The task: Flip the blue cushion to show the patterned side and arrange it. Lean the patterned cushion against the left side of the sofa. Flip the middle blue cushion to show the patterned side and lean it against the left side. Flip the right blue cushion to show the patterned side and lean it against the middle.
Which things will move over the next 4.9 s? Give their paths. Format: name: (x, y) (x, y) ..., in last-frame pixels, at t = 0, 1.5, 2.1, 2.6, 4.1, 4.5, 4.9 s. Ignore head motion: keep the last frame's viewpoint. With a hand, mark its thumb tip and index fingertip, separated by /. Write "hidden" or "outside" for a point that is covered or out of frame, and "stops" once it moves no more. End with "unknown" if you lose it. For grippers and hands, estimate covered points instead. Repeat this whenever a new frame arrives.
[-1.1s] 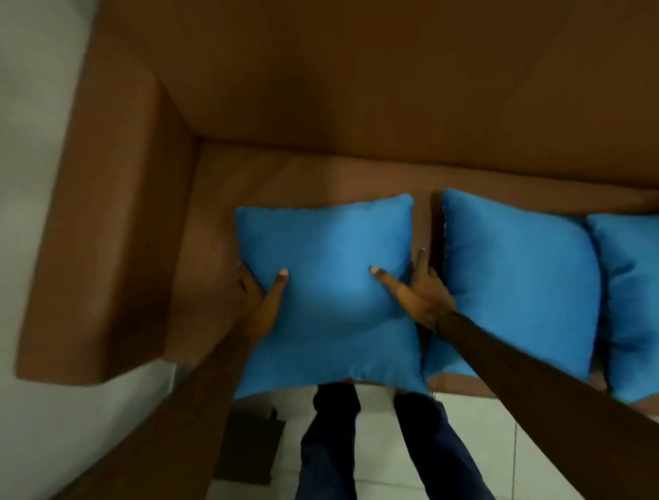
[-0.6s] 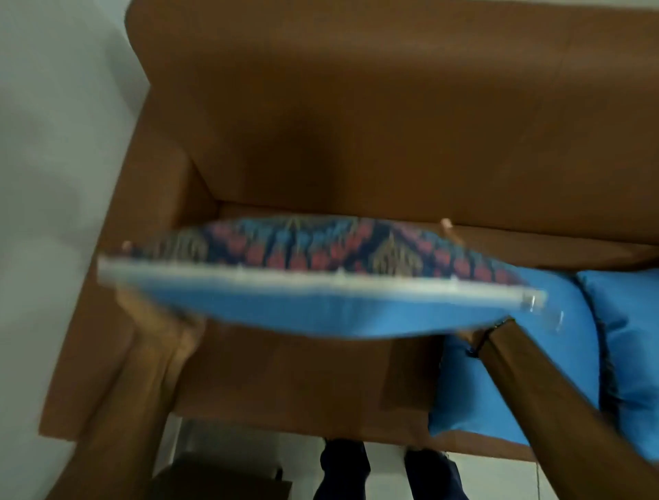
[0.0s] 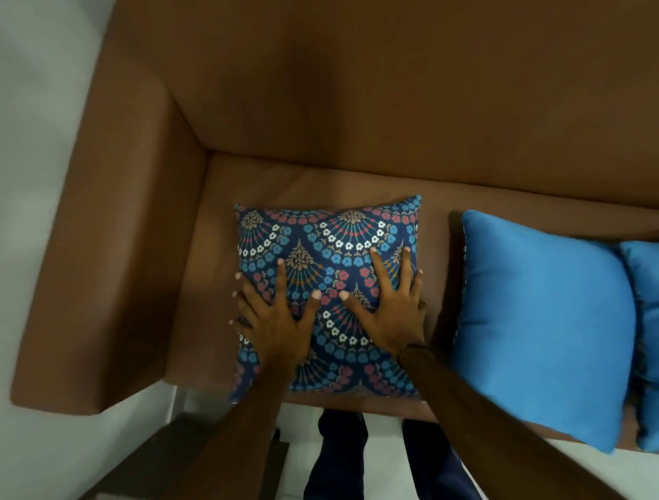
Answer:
blue cushion with patterned side: (327, 299) (242, 128) stops
blue cushion with patterned side: (544, 325) (544, 325) (579, 336) (558, 323) (544, 136) (526, 137) (526, 137)
blue cushion with patterned side: (647, 340) (647, 340) (647, 340) (647, 340) (647, 340) (647, 340) outside
left hand: (319, 292)/(281, 264) (325, 232)/(352, 253) (521, 291)/(484, 285) (507, 281)/(491, 264) (550, 203)/(484, 201) (637, 290)/(603, 287) outside
right hand: (344, 292)/(376, 248) (411, 185)/(479, 137) (633, 280)/(603, 280) (598, 288)/(586, 278) outside outside outside

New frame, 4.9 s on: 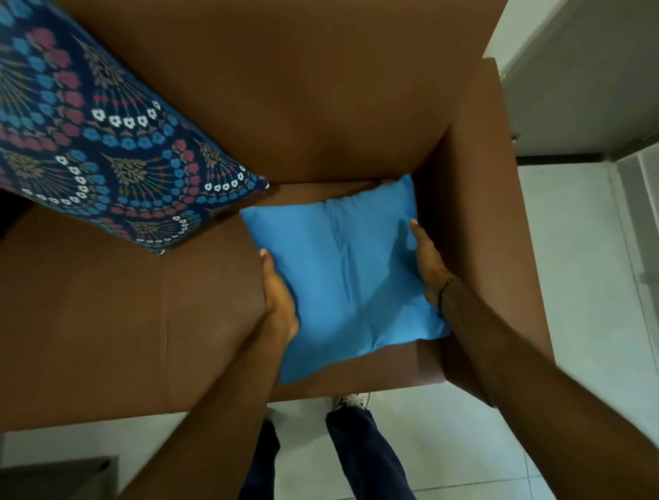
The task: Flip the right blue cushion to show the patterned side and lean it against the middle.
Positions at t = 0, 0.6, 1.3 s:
blue cushion with patterned side: (348, 275) (345, 288) (368, 246)
left hand: (269, 246)/(292, 244) (346, 309)/(317, 267) (322, 246)/(298, 238)
right hand: (407, 220)/(404, 234) (369, 278)/(409, 271) (410, 234)/(444, 212)

